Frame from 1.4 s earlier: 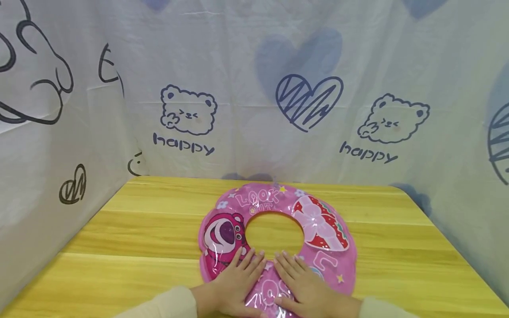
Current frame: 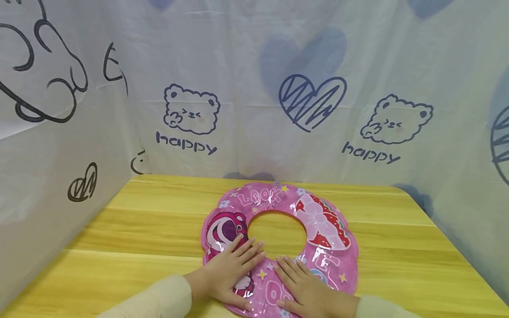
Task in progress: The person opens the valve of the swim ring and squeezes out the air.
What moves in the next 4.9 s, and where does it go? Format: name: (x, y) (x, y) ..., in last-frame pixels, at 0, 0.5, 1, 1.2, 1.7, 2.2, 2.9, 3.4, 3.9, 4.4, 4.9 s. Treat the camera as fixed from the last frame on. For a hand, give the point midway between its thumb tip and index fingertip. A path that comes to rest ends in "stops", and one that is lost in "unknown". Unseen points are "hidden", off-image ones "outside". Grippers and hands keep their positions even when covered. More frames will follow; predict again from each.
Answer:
left hand: (257, 273) (252, 274) (254, 270) (255, 268) (248, 272) (246, 273) (252, 272) (265, 275) (262, 273) (258, 275) (255, 272)
right hand: (273, 276) (273, 277) (273, 276) (273, 276) (279, 277) (280, 279) (282, 270) (282, 266) (269, 273) stops

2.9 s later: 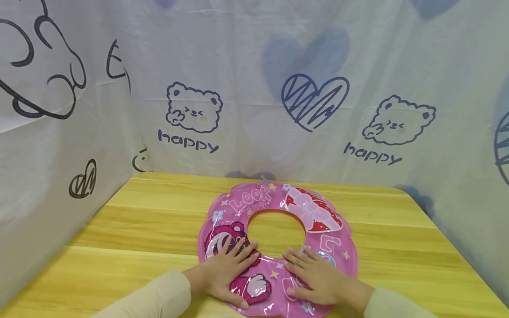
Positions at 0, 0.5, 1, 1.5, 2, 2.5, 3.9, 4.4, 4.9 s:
left hand: (252, 271) (265, 274) (262, 272) (258, 273) (255, 271) (248, 263) (245, 270) (251, 272) (265, 275)
right hand: (283, 269) (283, 265) (270, 272) (269, 275) (269, 276) (270, 276) (283, 286) (284, 278) (295, 275)

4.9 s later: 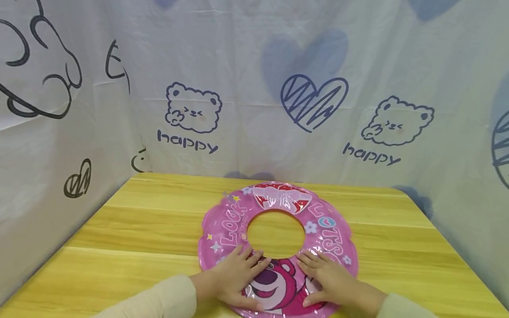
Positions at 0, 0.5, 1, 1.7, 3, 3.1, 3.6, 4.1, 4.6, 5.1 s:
pink inflatable swim ring: (278, 250) (279, 249) (279, 249) (279, 249) (277, 251) (277, 251) (278, 250) (279, 250) (274, 249) (262, 248)
left hand: (264, 275) (259, 270) (245, 247) (255, 272) (245, 258) (245, 258) (250, 266) (253, 269) (264, 274) (274, 273)
right hand: (294, 275) (296, 266) (270, 272) (266, 276) (266, 275) (267, 275) (282, 273) (281, 269) (294, 267) (304, 249)

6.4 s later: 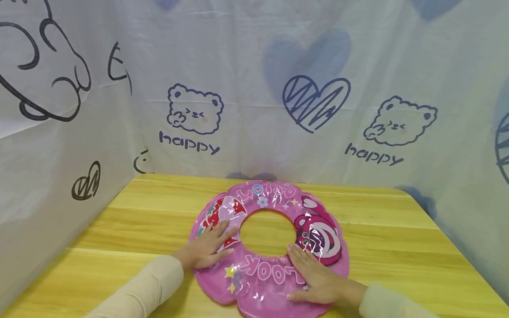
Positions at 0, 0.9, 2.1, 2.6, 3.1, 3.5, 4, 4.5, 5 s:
pink inflatable swim ring: (270, 248) (271, 248) (273, 250) (275, 251) (274, 251) (276, 252) (282, 253) stops
left hand: (235, 234) (239, 249) (252, 277) (258, 276) (256, 268) (251, 257) (244, 218) (245, 225) (243, 232)
right hand: (285, 264) (290, 266) (281, 280) (267, 281) (266, 286) (273, 287) (292, 288) stops

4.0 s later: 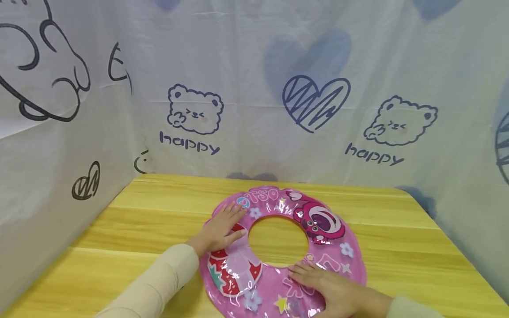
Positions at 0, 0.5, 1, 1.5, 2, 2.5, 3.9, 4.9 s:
left hand: (244, 218) (245, 225) (243, 232) (249, 253) (262, 275) (267, 289) (251, 241) (240, 222)
right hand: (291, 288) (293, 287) (293, 288) (292, 288) (292, 286) (289, 285) (300, 236) (309, 225)

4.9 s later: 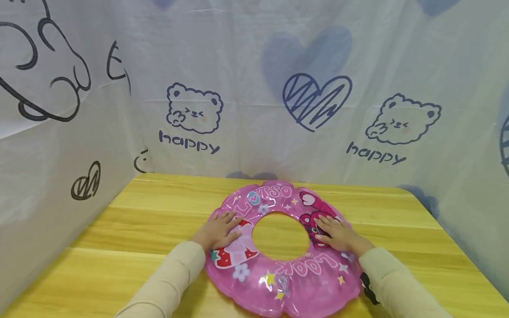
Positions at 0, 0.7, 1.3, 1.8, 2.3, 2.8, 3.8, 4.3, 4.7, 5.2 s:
pink inflatable swim ring: (283, 249) (282, 248) (282, 251) (283, 250) (284, 251) (285, 252) (284, 253) (281, 252) (272, 251) (275, 249)
left hand: (240, 222) (246, 241) (252, 269) (253, 269) (256, 270) (259, 275) (271, 280) (258, 277) (239, 264) (229, 245)
right hand: (310, 225) (310, 224) (307, 255) (306, 261) (306, 262) (295, 277) (281, 286) (286, 276) (300, 263) (293, 268)

